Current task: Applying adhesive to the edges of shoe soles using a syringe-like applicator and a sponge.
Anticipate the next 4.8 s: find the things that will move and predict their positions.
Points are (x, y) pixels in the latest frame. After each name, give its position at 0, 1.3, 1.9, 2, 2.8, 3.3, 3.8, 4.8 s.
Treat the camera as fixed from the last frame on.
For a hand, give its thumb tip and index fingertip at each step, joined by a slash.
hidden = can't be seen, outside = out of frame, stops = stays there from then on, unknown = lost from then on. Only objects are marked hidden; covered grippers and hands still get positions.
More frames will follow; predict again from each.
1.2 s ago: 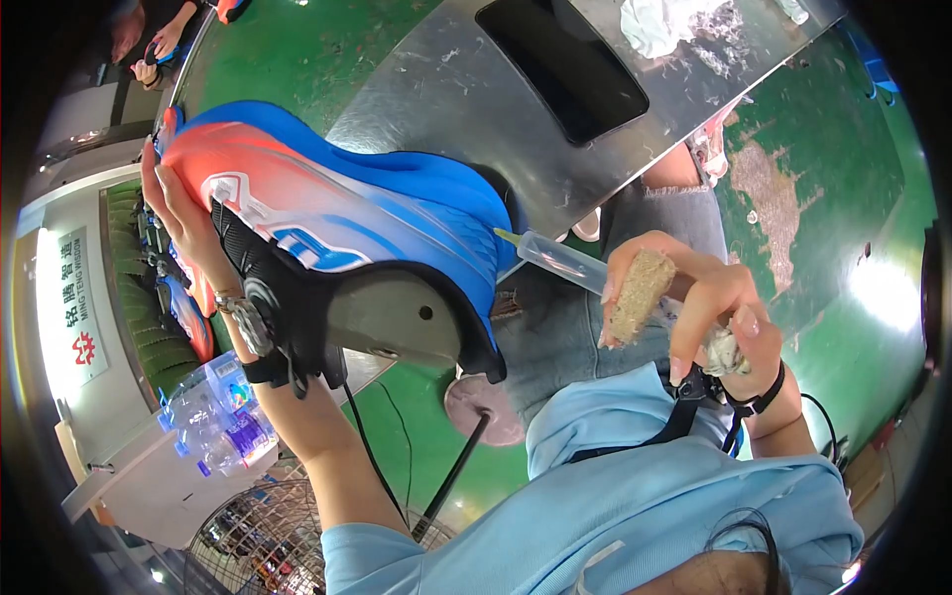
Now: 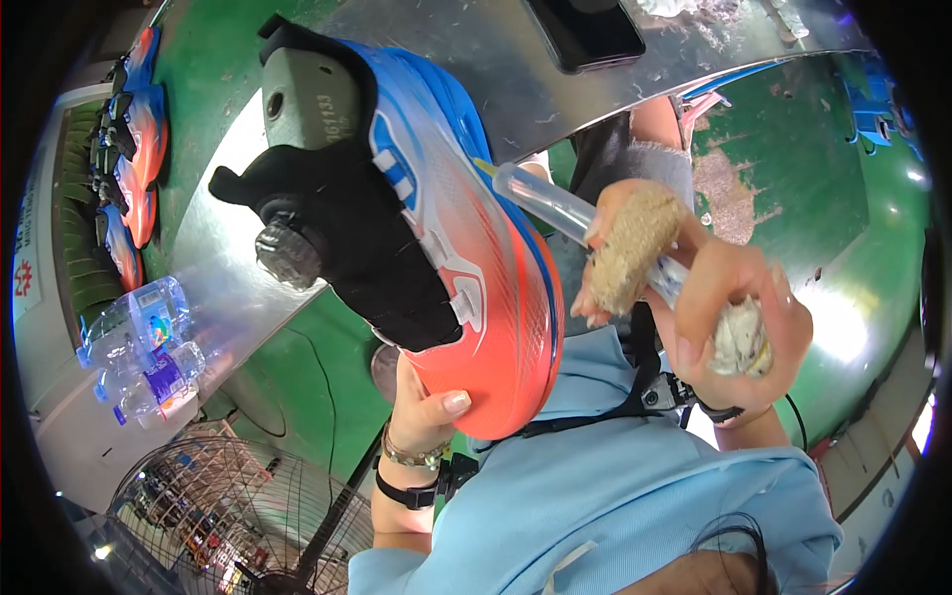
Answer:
orange and blue sneaker: (424, 245) (474, 117) (453, 61) (454, 59) (151, 99) stops
orange and blue sneaker: hidden hidden hidden hidden outside outside (297, 52) hidden
clear syringe with yellow tip: (562, 211) (789, 234) (752, 229) (748, 230) (794, 32) (768, 42) (764, 15) (839, 192)
beige sponge block: (632, 247) (828, 328) (785, 359) (783, 356) (811, 80) (788, 78) (778, 54) hidden
left hand: (464, 397)/(474, 324) (619, 130)/(610, 76) (588, 17)/(611, 44) (588, 17)/(611, 43) (212, 21)/(240, 18) outside (245, 210)/(275, 180) (545, 154)/outside
right hand: (755, 266)/(687, 364) (870, 448)/(804, 452) (796, 488)/(754, 459) (801, 487)/(753, 459) (845, 149)/(802, 140) (832, 128)/(786, 135) (802, 113)/(761, 113) unknown

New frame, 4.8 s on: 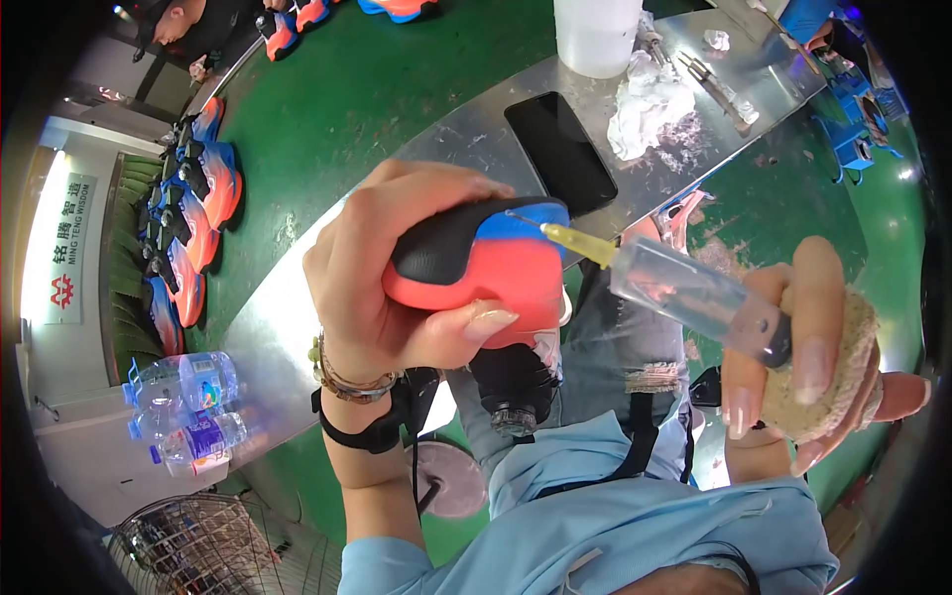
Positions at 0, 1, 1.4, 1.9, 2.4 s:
orange and blue sneaker: (491, 290) (435, 207) (406, 256) (412, 257) (409, 265)
clear syringe with yellow tip: (692, 295) (574, 252) (557, 280) (581, 280) (548, 257)
beige sponge block: (826, 372) (672, 278) (627, 297) (631, 301) (580, 283)
left hand: (526, 319)/(459, 180) (297, 183)/(312, 131) (232, 184)/(266, 161) (280, 180)/(280, 166) (291, 314)/(308, 308)

